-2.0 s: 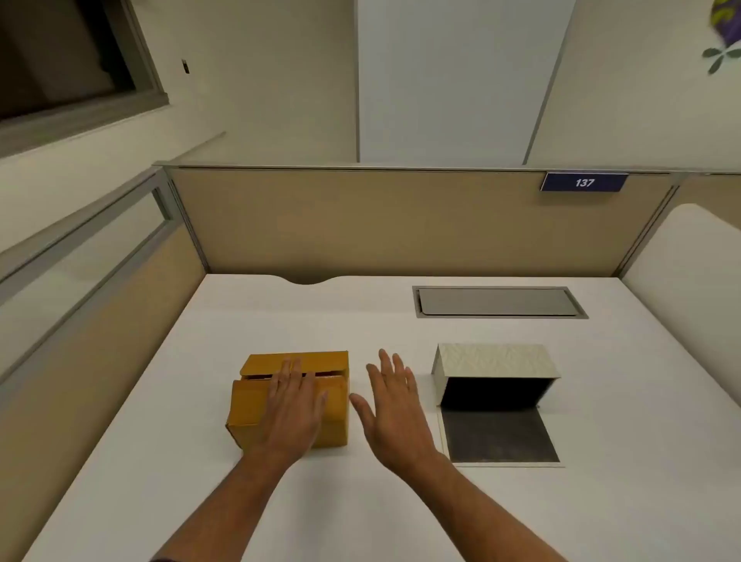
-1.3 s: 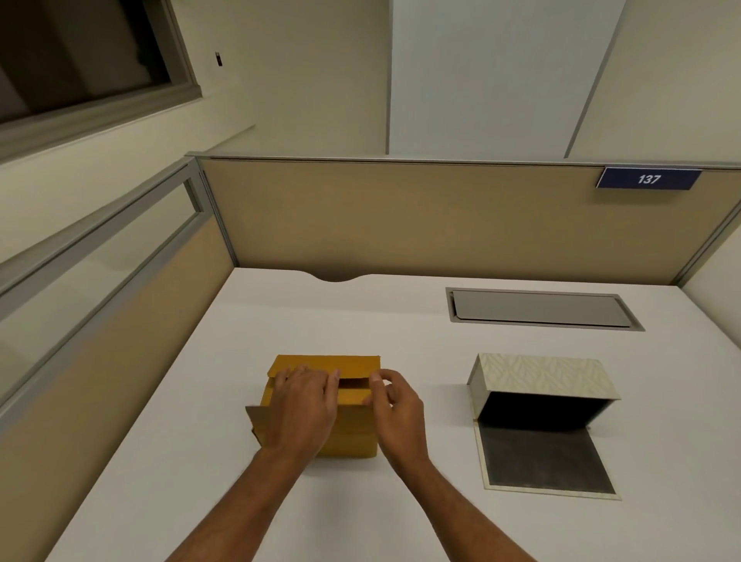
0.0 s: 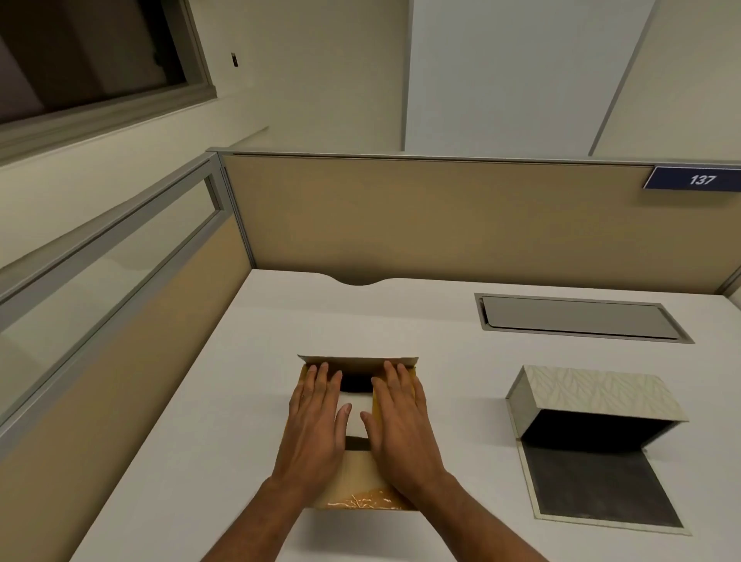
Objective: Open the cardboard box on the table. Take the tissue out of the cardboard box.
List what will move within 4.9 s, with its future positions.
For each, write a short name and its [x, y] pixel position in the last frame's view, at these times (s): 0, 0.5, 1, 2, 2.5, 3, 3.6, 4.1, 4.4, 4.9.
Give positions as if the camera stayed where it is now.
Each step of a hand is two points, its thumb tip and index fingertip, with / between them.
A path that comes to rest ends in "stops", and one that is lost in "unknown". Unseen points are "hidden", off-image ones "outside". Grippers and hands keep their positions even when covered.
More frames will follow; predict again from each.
brown cardboard box: [358, 431] [358, 419] stops
left hand: [347, 404]/[338, 370] [351, 379]/[336, 353] [320, 376]/[327, 339] [301, 408]/[289, 392] [342, 405]/[337, 376] [340, 405]/[337, 379] [337, 418]/[335, 404] [336, 410]/[334, 404] stops
right hand: [363, 407]/[373, 373] [360, 379]/[382, 350] [404, 366]/[399, 338] [426, 411]/[411, 419] [372, 402]/[377, 369] [365, 427]/[368, 398] [361, 437]/[373, 408] [360, 439]/[371, 406] stops

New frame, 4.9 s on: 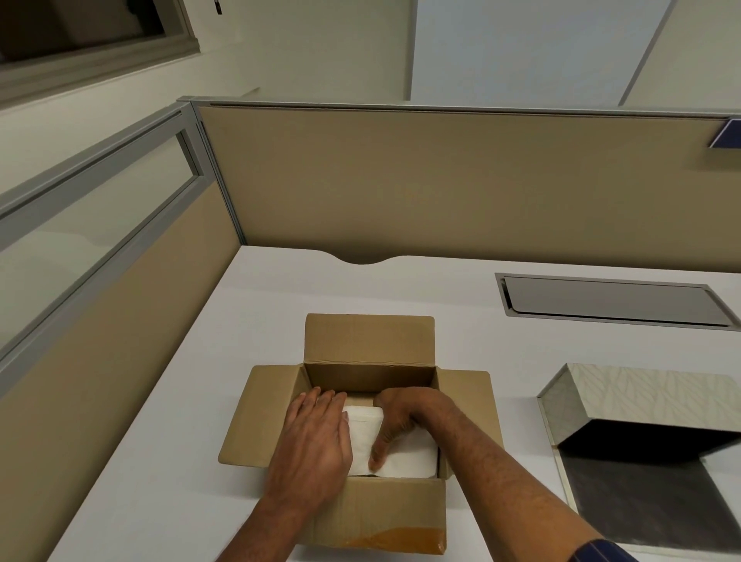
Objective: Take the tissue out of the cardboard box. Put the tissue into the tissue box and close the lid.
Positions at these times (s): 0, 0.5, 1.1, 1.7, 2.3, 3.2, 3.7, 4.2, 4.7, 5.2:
stack of white tissues: [372, 442] [370, 441] [371, 436] [369, 439] [357, 426] [343, 422] [392, 410] [650, 486] outside outside
left hand: [343, 419]/[339, 410] [343, 415]/[339, 402] [372, 416]/[345, 384] [382, 457]/[349, 383] [358, 446]/[296, 350] [339, 457]/[279, 338] [367, 426]/[336, 346] [491, 415]/[464, 384] [663, 473]/[630, 464] [654, 472]/[585, 447]
right hand: [370, 457]/[379, 410] [370, 463]/[380, 426] [367, 460]/[371, 409] [369, 451]/[370, 395] [384, 439]/[383, 391] [378, 415]/[370, 366] [423, 406]/[408, 344] [595, 430]/[588, 364] outside outside

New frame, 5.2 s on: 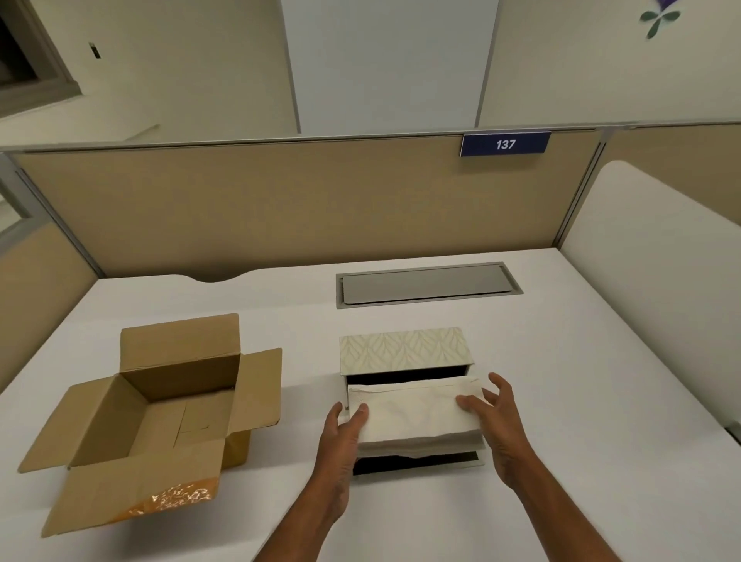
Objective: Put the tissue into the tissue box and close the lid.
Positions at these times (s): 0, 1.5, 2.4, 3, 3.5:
cream patterned tissue box: [409, 382] [409, 382] [406, 380] [415, 411] [417, 427]
left hand: [366, 406]/[344, 400] [363, 399]/[340, 394] [348, 372]/[344, 363] [354, 452]/[348, 442] [353, 478]/[350, 472]
right hand: [459, 398]/[485, 373] [446, 384]/[471, 368] [463, 357]/[469, 340] [481, 433]/[490, 393] [479, 465]/[492, 419]

